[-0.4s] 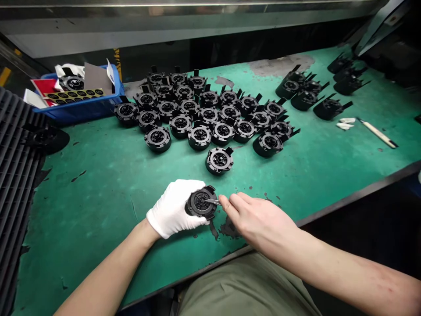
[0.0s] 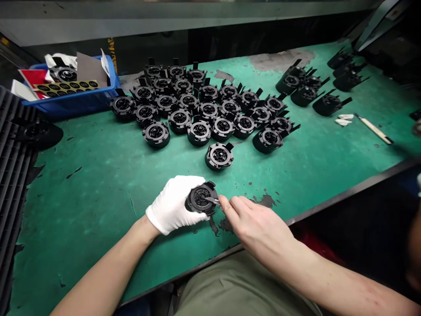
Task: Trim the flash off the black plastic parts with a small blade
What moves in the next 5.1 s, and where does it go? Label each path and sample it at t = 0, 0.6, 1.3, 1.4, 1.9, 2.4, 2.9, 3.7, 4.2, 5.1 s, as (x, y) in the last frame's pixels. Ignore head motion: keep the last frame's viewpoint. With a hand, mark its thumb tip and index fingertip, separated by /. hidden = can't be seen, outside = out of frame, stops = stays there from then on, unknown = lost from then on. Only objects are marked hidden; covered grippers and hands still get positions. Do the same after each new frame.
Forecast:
round black plastic part: (203, 199) (203, 200) (204, 203) stops
small metal trimming knife: (216, 202) (216, 205) (231, 185) (235, 198) (225, 231) (223, 202) (220, 202) (219, 202) (221, 205) (221, 208)
left hand: (214, 213)/(208, 199) (213, 212)/(210, 192) (211, 238)/(187, 207) (212, 240)/(185, 211) (211, 247)/(208, 186) (213, 230)/(202, 195) (215, 232)/(202, 195) (217, 231)/(205, 197) (213, 230)/(202, 195) (213, 231)/(200, 197)
right hand: (244, 214)/(223, 197) (239, 220)/(222, 202) (240, 195)/(231, 185) (241, 207)/(231, 194) (238, 227)/(227, 213) (231, 207)/(226, 197) (229, 206)/(223, 197) (236, 204)/(226, 198) (242, 211)/(227, 201) (242, 218)/(227, 203)

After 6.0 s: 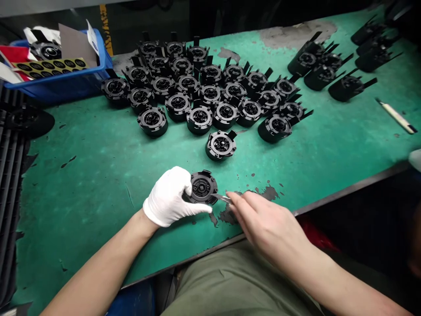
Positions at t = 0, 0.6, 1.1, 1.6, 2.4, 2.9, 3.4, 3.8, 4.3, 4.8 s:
round black plastic part: (202, 189) (203, 196) (205, 196) (206, 196) (206, 196) (205, 197) (204, 196) (204, 196) (203, 197) (207, 200)
small metal trimming knife: (226, 199) (218, 221) (221, 191) (221, 192) (221, 195) (221, 197) (221, 197) (220, 200) (219, 202) (223, 196)
left hand: (212, 213)/(188, 193) (208, 228)/(206, 172) (214, 216)/(208, 179) (216, 214)/(210, 185) (217, 215)/(209, 187) (214, 217)/(208, 189) (213, 219)/(209, 185) (211, 220)/(207, 187) (215, 217)/(209, 179) (211, 227)/(209, 176)
right hand: (236, 210)/(230, 198) (231, 218)/(222, 209) (230, 197)/(224, 188) (233, 195)/(224, 189) (241, 200)/(227, 191) (242, 205)/(227, 193) (245, 208)/(228, 193) (242, 215)/(226, 197) (241, 218)/(225, 200) (242, 202)/(228, 192)

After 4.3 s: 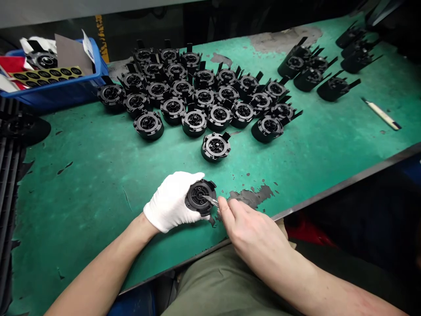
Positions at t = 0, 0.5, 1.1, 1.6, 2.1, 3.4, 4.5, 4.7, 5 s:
small metal trimming knife: (216, 203) (220, 196) (219, 207) (220, 204) (219, 203) (220, 208) (225, 206) (238, 195) (247, 189)
left hand: (212, 217)/(206, 180) (209, 228)/(205, 177) (215, 222)/(211, 185) (218, 227)/(211, 189) (218, 228)/(211, 188) (216, 225)/(200, 184) (216, 219)/(199, 184) (216, 223)/(201, 182) (212, 220)/(198, 177)
right hand: (238, 218)/(222, 200) (238, 201)/(225, 192) (242, 217)/(225, 201) (240, 212)/(226, 197) (241, 211)/(226, 198) (225, 213)/(222, 201) (232, 216)/(224, 197) (242, 205)/(233, 186) (249, 196)/(239, 183)

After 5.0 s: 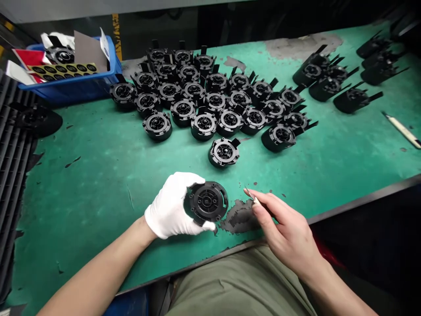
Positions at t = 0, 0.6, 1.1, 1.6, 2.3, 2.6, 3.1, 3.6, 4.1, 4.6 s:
round black plastic part: (208, 202) (200, 195) (200, 198) (201, 198) (200, 198) (200, 198) (197, 193) stops
small metal trimming knife: (255, 200) (230, 200) (222, 198) (222, 198) (221, 197) (220, 197) (237, 193) (214, 199) (214, 199) (213, 194)
left hand: (215, 228)/(204, 182) (211, 222)/(201, 170) (207, 220)/(204, 173) (209, 221)/(206, 174) (209, 220)/(207, 174) (208, 220)/(206, 174) (212, 215)/(197, 168) (212, 213)/(197, 170) (211, 209)/(197, 172) (211, 209)/(198, 172)
right hand: (255, 207)/(246, 193) (236, 207)/(227, 191) (230, 202)/(224, 190) (244, 206)/(227, 195) (244, 201)/(226, 193) (238, 199)/(227, 196) (239, 197)/(230, 186) (223, 204)/(216, 193) (228, 204)/(220, 199) (226, 200)/(218, 195)

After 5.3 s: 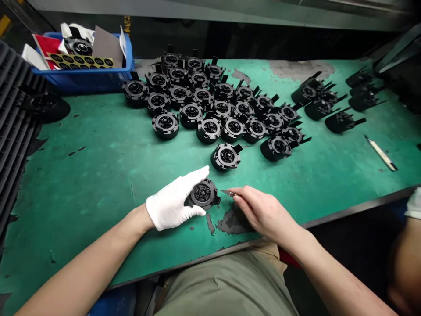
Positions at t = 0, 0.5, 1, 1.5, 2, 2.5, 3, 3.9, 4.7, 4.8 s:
round black plastic part: (203, 194) (205, 194) (205, 194) (206, 196) (206, 197) (206, 197) (203, 192) (199, 191) (199, 184) (199, 189)
small metal trimming knife: (232, 194) (223, 198) (221, 196) (228, 196) (224, 201) (222, 201) (233, 190) (215, 194) (226, 183) (220, 196)
left hand: (205, 211)/(208, 170) (207, 218)/(210, 172) (207, 216)/(210, 175) (209, 216)/(210, 178) (207, 212)/(211, 179) (207, 211)/(211, 180) (206, 205)/(203, 173) (205, 205)/(203, 172) (208, 204)/(193, 176) (211, 212)/(195, 175)
right hand: (238, 200)/(229, 193) (229, 203)/(225, 196) (232, 198)/(229, 197) (234, 199)/(227, 194) (232, 205)/(226, 197) (239, 203)/(226, 199) (238, 198)/(228, 189) (241, 209)/(220, 191) (233, 192)/(225, 182) (227, 198)/(221, 189)

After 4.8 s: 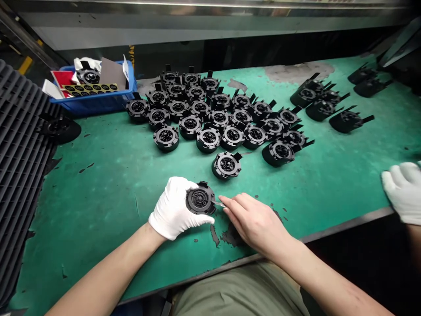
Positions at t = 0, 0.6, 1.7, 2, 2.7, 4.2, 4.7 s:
small metal trimming knife: (222, 205) (218, 205) (219, 200) (228, 197) (220, 193) (215, 193) (215, 196)
left hand: (213, 222)/(195, 185) (215, 221)/(203, 179) (213, 219)/(201, 180) (203, 218)/(201, 178) (212, 224)/(199, 181) (212, 215)/(197, 180) (211, 214)/(198, 180)
right hand: (228, 208)/(222, 198) (224, 209)/(223, 208) (228, 205)/(222, 199) (233, 206)/(226, 196) (231, 199)/(222, 189) (236, 198)/(218, 188) (237, 202)/(218, 190)

